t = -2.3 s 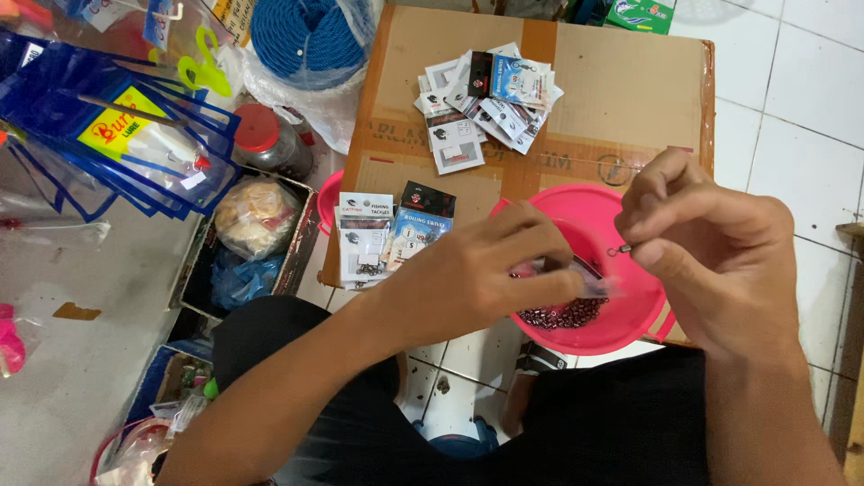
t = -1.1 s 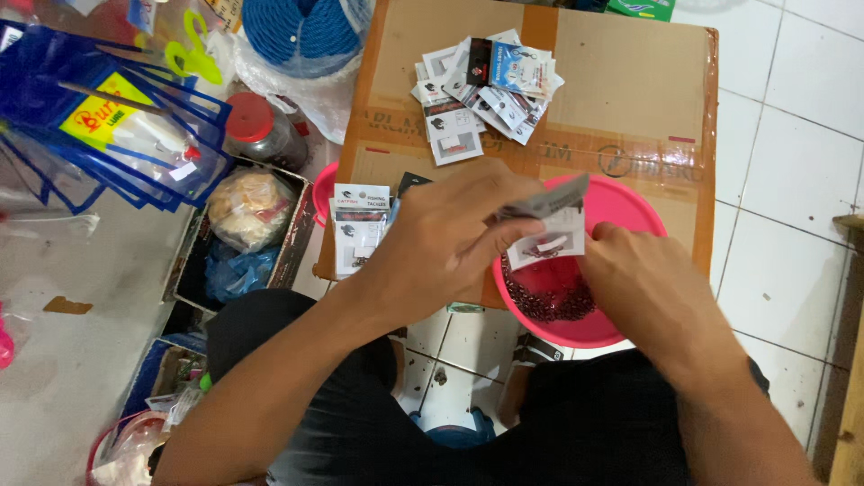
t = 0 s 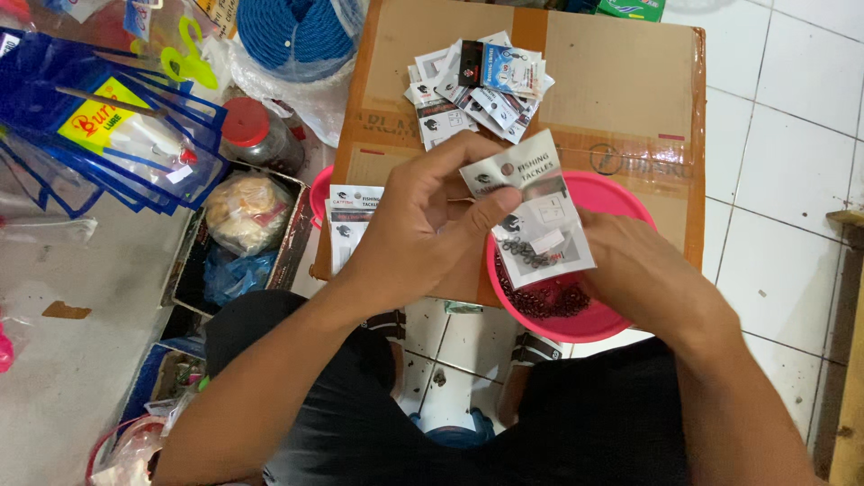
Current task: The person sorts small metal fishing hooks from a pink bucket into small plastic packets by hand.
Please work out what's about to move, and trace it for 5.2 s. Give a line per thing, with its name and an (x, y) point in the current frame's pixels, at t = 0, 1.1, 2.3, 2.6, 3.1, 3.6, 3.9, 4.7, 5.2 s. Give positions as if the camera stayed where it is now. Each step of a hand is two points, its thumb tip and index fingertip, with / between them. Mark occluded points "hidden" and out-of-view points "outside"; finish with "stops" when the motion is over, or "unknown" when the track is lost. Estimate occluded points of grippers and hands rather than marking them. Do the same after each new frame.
white fishing tackle packet: (531, 216) (540, 237) (555, 245) (554, 247) (537, 251) (535, 268) (553, 239) (562, 222) (557, 231)
left hand: (518, 192)/(521, 182) (539, 237)/(540, 224) (534, 243)/(578, 247) (543, 250)/(558, 235) (537, 224)/(541, 193) (540, 232)/(542, 193) (544, 243)/(552, 171) (545, 250)/(559, 232) (542, 236)/(535, 249)
right hand: (567, 260)/(536, 245) (626, 212)/(639, 202) (611, 222)/(593, 215) (576, 245)/(579, 210) (557, 230)/(552, 169) (554, 229)/(559, 217) (588, 195)/(603, 182) (612, 181)/(634, 198) (600, 197)/(626, 208)

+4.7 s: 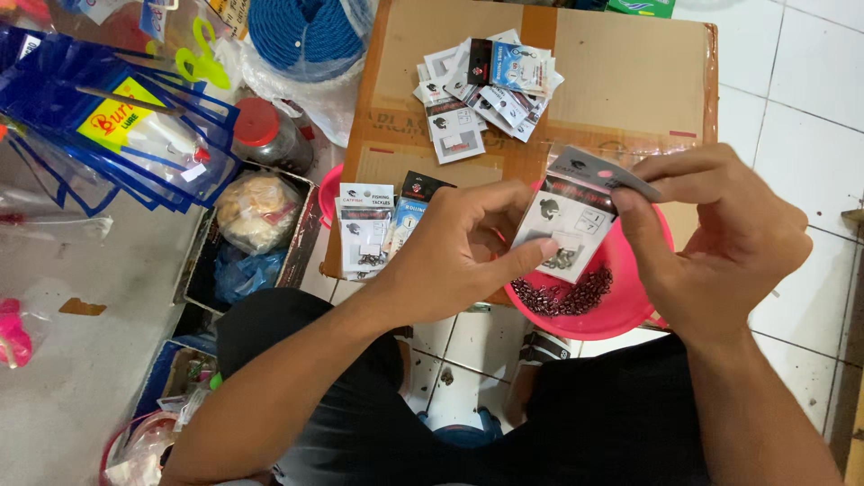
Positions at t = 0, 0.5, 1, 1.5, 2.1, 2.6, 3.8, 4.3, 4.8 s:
white fishing tackle packet: (572, 216) (567, 225) (555, 241) (526, 255) (384, 190) (368, 227) (375, 218) stops
white fishing tackle packet: (454, 124) (454, 124) (454, 124) (454, 124) (454, 124) (454, 124) (453, 120) (514, 145) (573, 231)
left hand: (554, 245)/(568, 227) (551, 232)/(544, 245) (545, 222)/(545, 186) (547, 233)/(540, 185) (399, 181)/(403, 126) (369, 216)/(367, 181) (434, 119)/(430, 88) (489, 143)/(496, 142) (532, 157)/(563, 223)
right hand: (622, 176)/(644, 193) (610, 193)/(636, 203) (593, 217)/(616, 218) (551, 240)/(575, 241) (579, 205)/(591, 194) (621, 184)/(629, 185) (605, 183)/(612, 189) (573, 204)/(590, 155) (586, 227)/(599, 210)

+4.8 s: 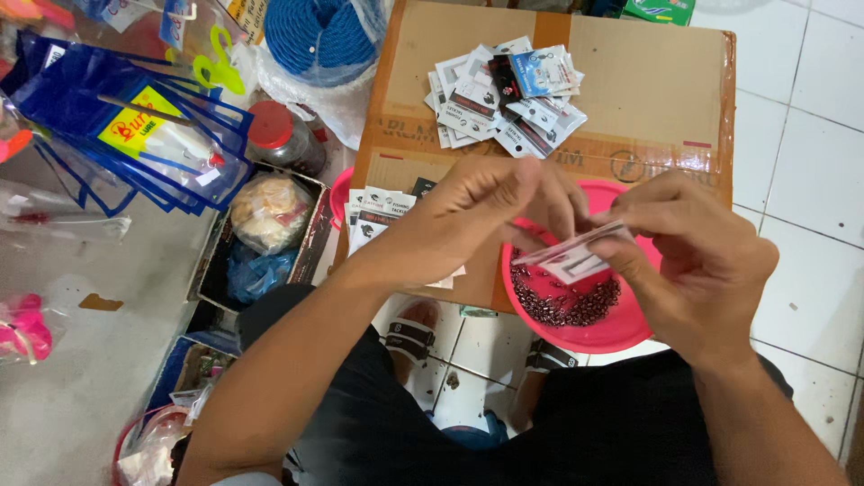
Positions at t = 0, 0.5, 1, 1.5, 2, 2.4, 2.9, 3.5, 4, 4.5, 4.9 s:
white fishing tackle packet: (576, 252) (577, 297) (557, 271) (570, 277) (563, 269) (561, 271) (578, 252) (579, 256) (603, 285) (638, 264) (595, 265)
left hand: (537, 175)/(569, 239) (573, 282)/(596, 243) (565, 302)/(582, 256) (562, 268)/(573, 265) (560, 272)/(586, 246) (558, 266)/(578, 266) (537, 233)/(547, 236) (579, 247)/(556, 225) (578, 256)/(567, 250) (583, 246)/(568, 244) (570, 233)/(561, 232)
right hand: (593, 242)/(607, 224) (584, 248)/(604, 221) (568, 273)/(606, 236) (572, 271)/(623, 250) (576, 266)/(629, 247) (583, 255)/(624, 251) (574, 243)/(608, 230) (584, 252)/(588, 254) (593, 266)/(606, 280) (635, 302)/(580, 237) (567, 279)/(567, 260)

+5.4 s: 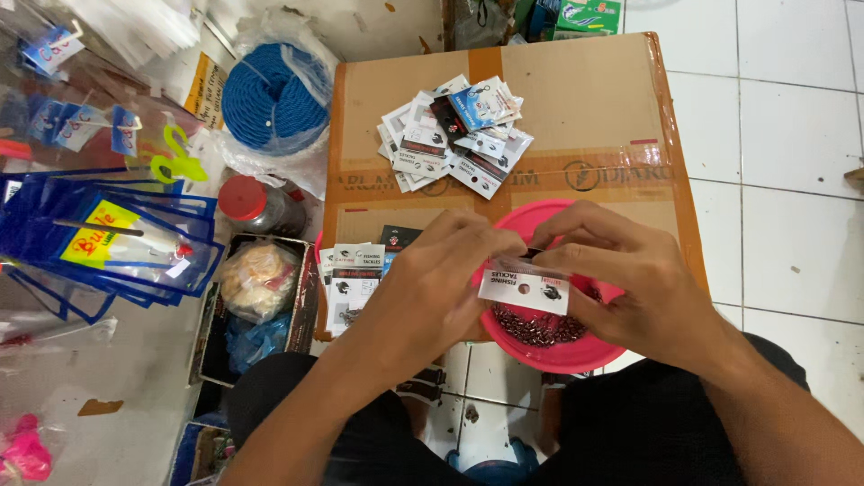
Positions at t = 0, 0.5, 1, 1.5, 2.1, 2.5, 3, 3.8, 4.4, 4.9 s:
white fishing tackle packet: (527, 286) (528, 306) (516, 298) (523, 304) (503, 264) (505, 264) (516, 269) (528, 264) (541, 293) (540, 292)
small metal fishing swivel: hidden hidden hidden hidden hidden hidden hidden hidden (559, 256) (547, 274)
left hand: (500, 288)/(521, 253) (508, 280)/(504, 287) (492, 271)/(482, 291) (502, 284)/(506, 294) (484, 258)/(489, 265) (486, 257)/(497, 243) (501, 265)/(516, 257) (514, 278)/(517, 275) (497, 297)/(536, 298) (514, 295)/(541, 294)
right hand: (549, 278)/(533, 270) (520, 297)/(521, 273) (545, 399)/(525, 266) (542, 387)/(519, 269) (526, 351)/(521, 208) (559, 313)/(565, 298) (578, 314)/(577, 306) (565, 245)/(563, 242) (565, 262)/(562, 248) (555, 279)/(550, 265)

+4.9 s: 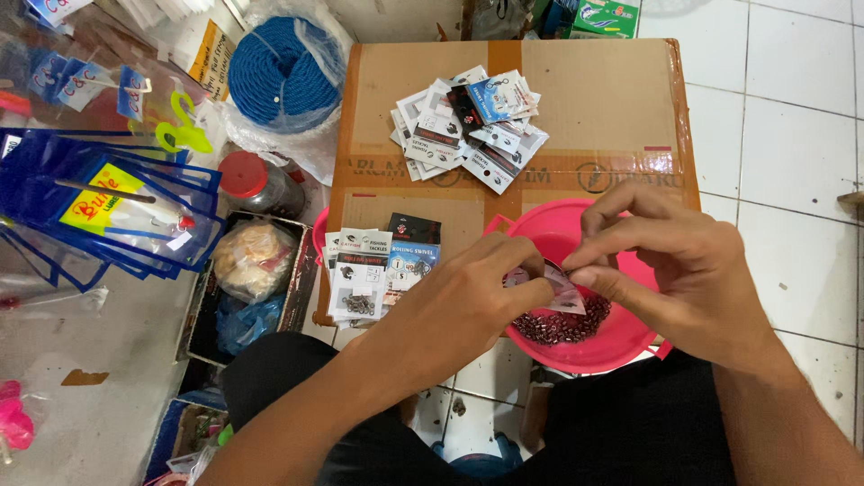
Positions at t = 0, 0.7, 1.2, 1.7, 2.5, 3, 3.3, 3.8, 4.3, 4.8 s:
white fishing tackle packet: (553, 289) (534, 278) (532, 284) (532, 285) (541, 269) (557, 278) (562, 283) (558, 282) (535, 279) (531, 275)
small metal fishing swivel: hidden hidden hidden hidden hidden (589, 226) (597, 243) (563, 247) hidden hidden
left hand: (527, 290)/(555, 291) (530, 256)/(508, 268) (536, 257)/(525, 262) (538, 266)/(534, 263) (525, 265)/(544, 247) (536, 271)/(569, 276) (533, 276)/(566, 280) (544, 279)/(573, 275) (528, 248)/(536, 240) (530, 248)/(532, 248)
right hand: (572, 277)/(568, 262) (579, 292)/(574, 294) (571, 293)/(558, 293) (573, 279)/(542, 246) (573, 223)/(564, 222) (598, 227)/(602, 225) (603, 240)/(610, 232) (589, 254)/(577, 243) (584, 292)/(562, 288) (576, 288)/(558, 287)

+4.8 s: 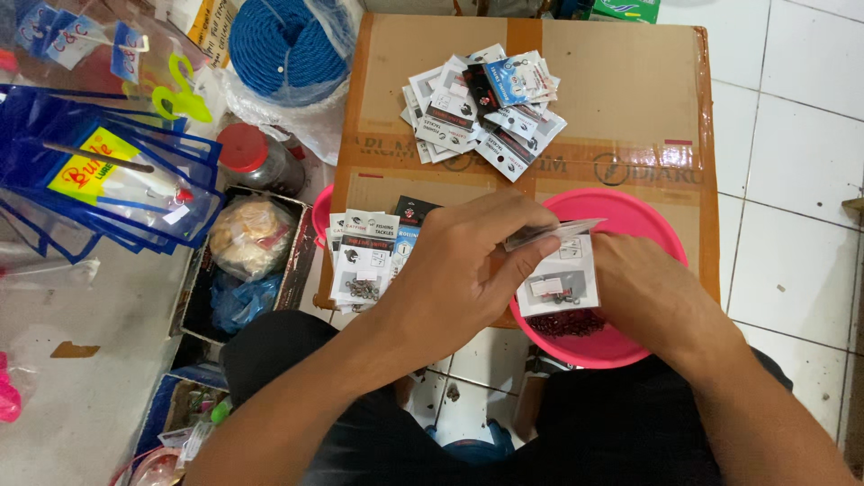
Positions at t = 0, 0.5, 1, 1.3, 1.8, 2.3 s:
white fishing tackle packet: (555, 269) (554, 271) (579, 262) stops
small metal fishing swivel: hidden hidden (609, 221) (619, 236) (608, 255) hidden
left hand: (556, 241)/(556, 241) (550, 249)/(566, 245) (553, 264)/(575, 270) (552, 268)/(587, 269) (553, 274)/(592, 264) (541, 270)/(591, 259)
right hand: (585, 282)/(567, 281) (588, 257)/(595, 254) (631, 207)/(629, 217) (637, 217)/(638, 227) (626, 245)/(626, 244) (609, 240)/(588, 225)

